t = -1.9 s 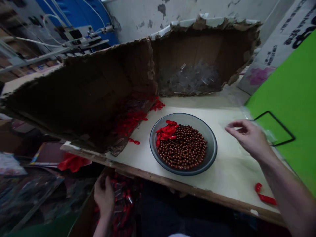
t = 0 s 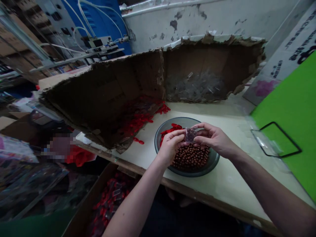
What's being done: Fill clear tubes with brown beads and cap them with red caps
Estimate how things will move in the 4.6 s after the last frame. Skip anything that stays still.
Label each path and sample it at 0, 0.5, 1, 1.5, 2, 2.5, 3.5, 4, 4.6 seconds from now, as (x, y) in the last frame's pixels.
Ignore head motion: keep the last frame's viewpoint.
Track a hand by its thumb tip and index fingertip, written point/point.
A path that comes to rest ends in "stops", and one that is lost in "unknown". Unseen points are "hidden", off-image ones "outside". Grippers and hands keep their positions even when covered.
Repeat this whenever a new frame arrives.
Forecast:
clear plastic tube: (190, 135) (167, 129) (161, 132) (180, 136) (183, 137) (183, 137) (183, 146) (190, 145) (189, 143)
red cap: hidden hidden (178, 135) (183, 129) (187, 132) (191, 127) (187, 141) (199, 142) (197, 141)
left hand: (185, 135)/(189, 131) (170, 130)/(170, 129) (164, 133)/(164, 130) (183, 137)/(184, 134) (185, 137)/(187, 135) (182, 134)/(187, 130) (186, 143)/(188, 143) (197, 145)/(201, 140) (195, 142)/(197, 141)
right hand: (194, 138)/(192, 130) (193, 134)/(192, 133) (178, 138)/(177, 138) (192, 134)/(191, 131) (191, 139)/(188, 135) (195, 132)/(192, 124) (198, 150)/(189, 139) (203, 146)/(203, 140) (198, 146)/(195, 136)

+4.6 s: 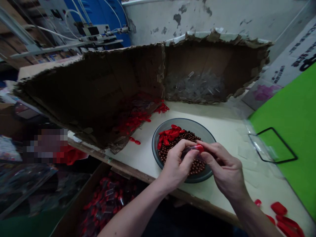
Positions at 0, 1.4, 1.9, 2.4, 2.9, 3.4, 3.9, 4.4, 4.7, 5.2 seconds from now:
clear plastic tube: (191, 150) (137, 164) hidden hidden hidden hidden hidden hidden hidden hidden
red cap: (199, 148) (142, 161) hidden hidden hidden hidden hidden hidden hidden hidden
clear plastic tube: hidden hidden (247, 173) (203, 145) (183, 151) (186, 146) (189, 141) (191, 142) (191, 142) (183, 142)
left hand: (197, 149)/(199, 148) (147, 152)/(148, 160) unknown
right hand: (200, 153)/(197, 142) (235, 154)/(226, 152) (249, 175)/(246, 169) (204, 148)/(201, 143) (185, 152)/(184, 156) (186, 151)/(184, 145) (193, 146)/(190, 134) (198, 146)/(192, 134) (197, 146)/(193, 129) (187, 145)/(184, 130)

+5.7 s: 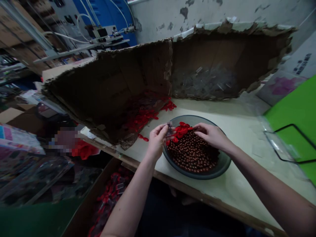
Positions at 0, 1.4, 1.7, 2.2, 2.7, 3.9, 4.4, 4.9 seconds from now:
clear plastic tube: (169, 130) (187, 140) (190, 142) (188, 145) (198, 156) (203, 160) (131, 169) hidden
red cap: hidden (195, 134) (196, 139) (195, 142) (204, 148) (205, 153) (134, 165) hidden
clear plastic tube: hidden hidden hidden hidden hidden (269, 161) (269, 161) (263, 159)
left hand: (170, 126)/(171, 125) (191, 142)/(192, 139) (196, 143)/(197, 142) (196, 147)/(197, 150) (203, 150)/(202, 153) (200, 138)/(196, 154) (134, 159)/(131, 165) unknown
right hand: (195, 132)/(192, 130) (198, 135)/(193, 133) (199, 142)/(194, 138) (197, 146)/(192, 143) (203, 126)/(192, 131) (201, 137)/(194, 143) (276, 154)/(272, 154) (263, 161)/(260, 154)

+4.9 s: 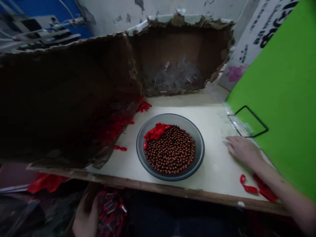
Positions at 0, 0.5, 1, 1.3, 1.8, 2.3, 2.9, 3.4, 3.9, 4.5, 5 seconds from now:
clear plastic tube: (228, 142) (177, 142) (168, 145) (167, 149) (166, 145) (163, 146) (144, 143) (136, 142) (144, 142) (159, 146) (160, 146)
red cap: hidden hidden hidden hidden hidden hidden hidden hidden (161, 127) (163, 136) (166, 138)
right hand: (229, 143)/(226, 138) (177, 146)/(172, 139) (172, 144)/(171, 148) (170, 150)/(166, 148) (170, 146)/(166, 139) (168, 144)/(165, 137) (173, 127)/(171, 126) (158, 130)/(164, 131) (157, 125)/(157, 126) (167, 134)/(162, 132) (171, 142)/(164, 135)

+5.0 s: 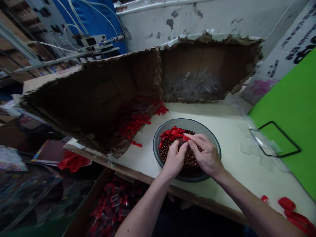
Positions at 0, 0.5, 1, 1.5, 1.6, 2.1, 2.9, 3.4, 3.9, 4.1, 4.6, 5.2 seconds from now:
clear plastic tube: (182, 143) (189, 157) (190, 155) (142, 168) (117, 178) hidden hidden hidden hidden hidden hidden hidden
red cap: (186, 138) (194, 149) (192, 150) (147, 164) (121, 175) hidden hidden hidden hidden hidden hidden hidden
clear plastic tube: (246, 148) (246, 148) (246, 148) (244, 148) (244, 148) (243, 148) (179, 152) (188, 141) (184, 140) (183, 140) (181, 141) (181, 144)
left hand: (188, 142)/(190, 141) (194, 147)/(193, 154) (186, 139)/(183, 155) (141, 157)/(141, 171) (118, 171)/(118, 176) (107, 186)/(108, 187) (170, 146)/(173, 142) (177, 150)/(181, 138) (186, 145)/(185, 136) (186, 146)/(184, 136) (184, 148)/(182, 138) (185, 151)/(184, 141)
right hand: (190, 142)/(184, 135) (192, 122)/(183, 126) (186, 129)/(180, 137) (232, 131)/(224, 134) (243, 137)/(246, 139) (238, 146)/(244, 146) (184, 152)/(182, 156) (190, 144)/(186, 138) (192, 143)/(187, 142) (191, 162)/(188, 159) (189, 152)/(186, 152) (181, 136)/(176, 135)

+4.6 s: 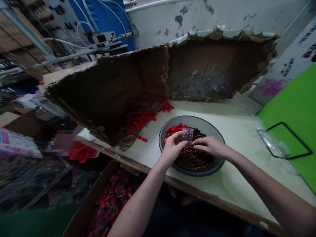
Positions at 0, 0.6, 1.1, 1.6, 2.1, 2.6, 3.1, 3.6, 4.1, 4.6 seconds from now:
clear plastic tube: (188, 136) (186, 139) (185, 137) (182, 132) (185, 135) (193, 137) (190, 136) (191, 138) (193, 141) (193, 137)
red cap: hidden hidden hidden hidden (194, 123) (205, 127) (196, 132) (198, 138) (198, 142) (197, 137)
left hand: (190, 142)/(188, 133) (191, 146)/(190, 136) (189, 143)/(186, 134) (188, 139)/(184, 131) (185, 137)/(185, 134) (191, 137)/(191, 135) (192, 137)/(193, 135) (192, 141)/(195, 141) (193, 144)/(196, 145) (194, 138)/(196, 140)
right hand: (194, 147)/(191, 147) (188, 131)/(182, 129) (195, 124)/(188, 126) (181, 132)/(180, 131) (192, 126)/(192, 124) (207, 126)/(201, 125) (197, 134)/(193, 133) (197, 142)/(194, 141) (197, 146)/(196, 147) (198, 142)/(195, 133)

